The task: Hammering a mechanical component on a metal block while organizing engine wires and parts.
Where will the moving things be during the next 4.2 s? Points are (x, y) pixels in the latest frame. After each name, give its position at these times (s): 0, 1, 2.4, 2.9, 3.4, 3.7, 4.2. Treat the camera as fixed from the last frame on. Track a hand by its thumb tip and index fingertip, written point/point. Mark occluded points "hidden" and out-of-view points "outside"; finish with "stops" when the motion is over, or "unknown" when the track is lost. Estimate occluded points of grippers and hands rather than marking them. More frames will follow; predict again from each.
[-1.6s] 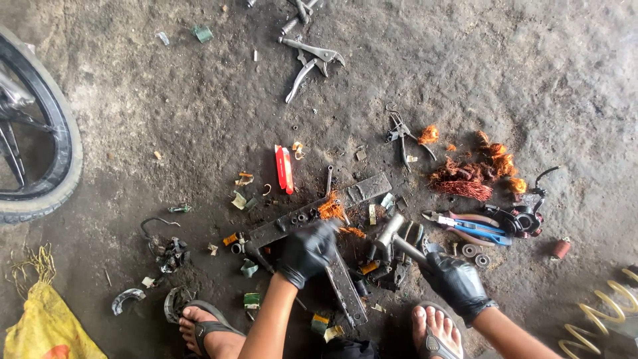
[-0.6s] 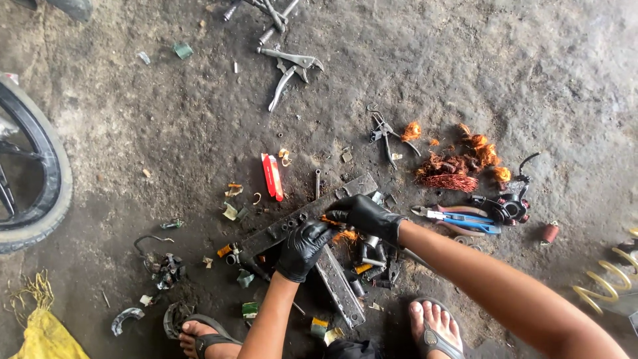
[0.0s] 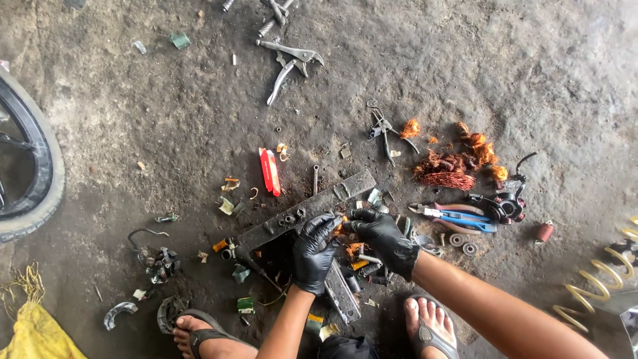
small component wound with copper wire: (341, 224) (334, 225) (332, 222) (326, 219) (321, 221) stops
left hand: (342, 238)/(335, 217) (340, 231)/(327, 211) (327, 226)/(325, 217) (314, 225)/(321, 215) (309, 225)/(312, 216) (304, 224)/(305, 215) (310, 228)/(318, 213)
right hand: (353, 225)/(349, 216) (348, 229)/(345, 216) (351, 234)/(344, 229) (353, 233)/(348, 220) (363, 235)/(357, 227) (365, 238)/(351, 226) (355, 228)/(351, 228)

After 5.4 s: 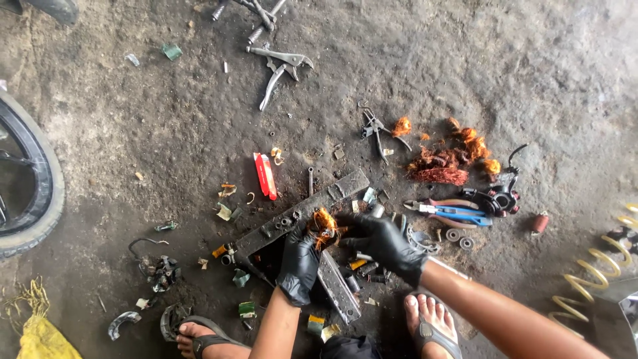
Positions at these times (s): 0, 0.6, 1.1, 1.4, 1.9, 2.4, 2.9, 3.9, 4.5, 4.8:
small component wound with copper wire: (323, 225) (314, 220) (326, 226) (327, 227) (324, 222) (318, 217) (316, 218) (328, 227) (340, 234) (339, 231)
left hand: (315, 227)/(321, 218) (306, 222)/(306, 217) (320, 229)/(318, 222) (321, 226)/(322, 221) (317, 225)/(315, 221) (310, 221)/(309, 216) (305, 221)/(304, 215) (330, 234)/(327, 219) (332, 244)/(336, 223) (334, 236)/(332, 219)
right hand: (348, 240)/(338, 218) (351, 231)/(338, 206) (350, 238)/(340, 217) (347, 242)/(337, 228) (348, 233)/(342, 221) (343, 243)/(341, 234) (347, 236)/(345, 215) (346, 222)/(340, 221) (358, 217)/(344, 214) (350, 219)/(339, 212)

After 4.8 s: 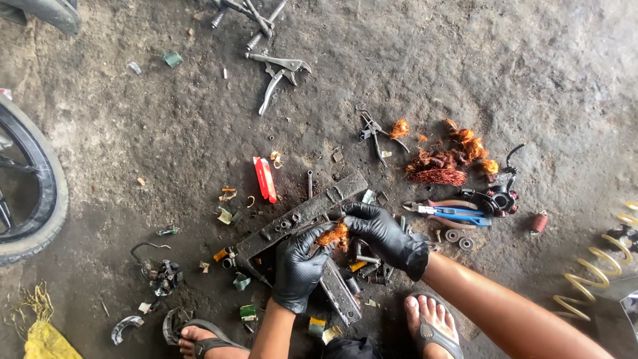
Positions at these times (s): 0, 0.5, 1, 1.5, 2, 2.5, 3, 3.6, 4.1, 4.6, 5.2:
small component wound with copper wire: (335, 236) (342, 233) (344, 233) (350, 239) (347, 239) (339, 239) (341, 241) (338, 243) (346, 247) (343, 243) (339, 235)
left hand: (330, 242)/(327, 225) (333, 241)/(333, 227) (327, 237)/(332, 226) (335, 247)/(338, 233) (331, 239)/(332, 227) (340, 251)/(335, 226) (332, 242)/(339, 244) (323, 241)/(324, 231) (335, 256)/(332, 238) (336, 246)/(337, 240) (328, 240)/(332, 229)
right hand: (346, 224)/(335, 218) (358, 218)/(341, 222) (354, 214)/(344, 214) (349, 247)/(340, 226) (356, 224)/(342, 222) (354, 230)/(344, 217) (361, 232)/(353, 230) (359, 239)/(350, 231) (353, 231)/(352, 229) (353, 223)/(346, 232) (356, 223)/(352, 227)

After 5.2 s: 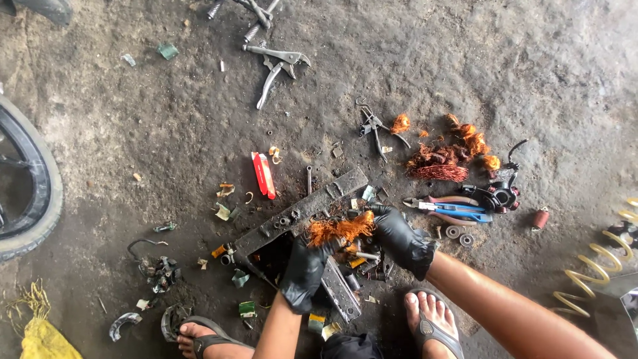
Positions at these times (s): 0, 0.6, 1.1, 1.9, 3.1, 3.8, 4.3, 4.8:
small component wound with copper wire: (340, 230) (341, 235) (327, 223) (321, 219) (337, 225) (340, 229) (342, 231) (340, 227)
left hand: (329, 236)/(333, 224) (340, 239)/(340, 232) (326, 226)/(320, 219) (322, 220)/(317, 213) (327, 225)/(328, 219) (340, 237)/(337, 220) (346, 237)/(340, 225) (347, 243)/(331, 211)
right hand: (358, 218)/(354, 222) (351, 224)/(349, 227) (355, 235)/(354, 223) (354, 230)/(348, 223) (359, 227)/(353, 216) (361, 226)/(354, 216) (358, 231)/(352, 216) (357, 223)/(359, 214)

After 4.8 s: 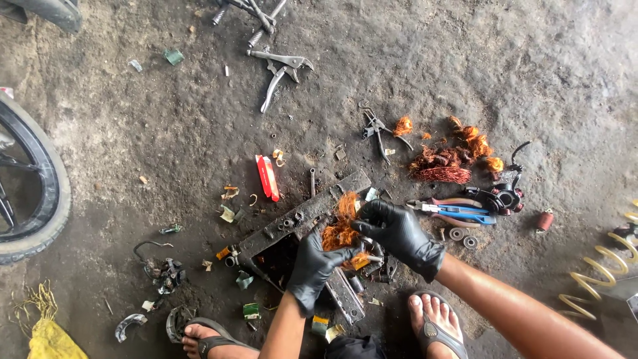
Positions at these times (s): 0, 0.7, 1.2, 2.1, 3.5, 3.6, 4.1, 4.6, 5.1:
left hand: (349, 246)/(333, 215) (333, 245)/(344, 221) (331, 238)/(336, 234) (336, 228)/(336, 215) (333, 221)/(326, 212) (334, 221)/(325, 212) (319, 221)/(325, 221) (333, 227)/(337, 215) (329, 225)/(327, 216)
right hand: (358, 227)/(360, 218) (365, 213)/(364, 214) (365, 214)/(365, 207) (359, 226)/(363, 226) (361, 238)/(357, 227) (358, 229)/(352, 225) (357, 237)/(351, 226) (365, 243)/(358, 220) (364, 227)/(359, 221)

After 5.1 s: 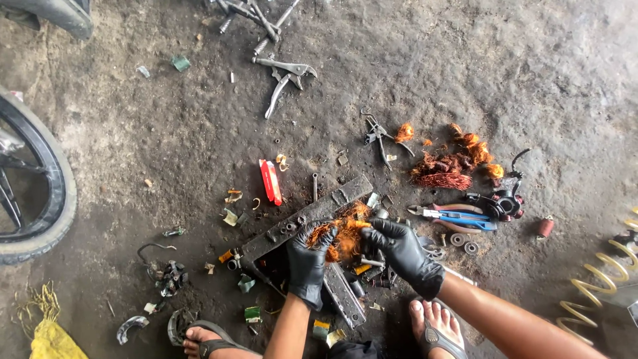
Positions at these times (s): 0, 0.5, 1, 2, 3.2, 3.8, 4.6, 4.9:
small component wound with copper wire: (337, 236) (343, 240) (340, 239) (343, 232) (344, 237) (347, 248) stops
left hand: (332, 233)/(329, 224) (332, 241)/(334, 227) (341, 239)/(339, 226) (341, 239)/(341, 227) (328, 232)/(330, 222) (344, 235)/(345, 226) stops
right hand: (365, 236)/(361, 230) (370, 248)/(361, 254) (360, 249)/(356, 225) (360, 232)/(358, 220) (372, 227)/(368, 212) (362, 231)/(355, 226) (355, 229)/(350, 226) (357, 228)/(353, 227)

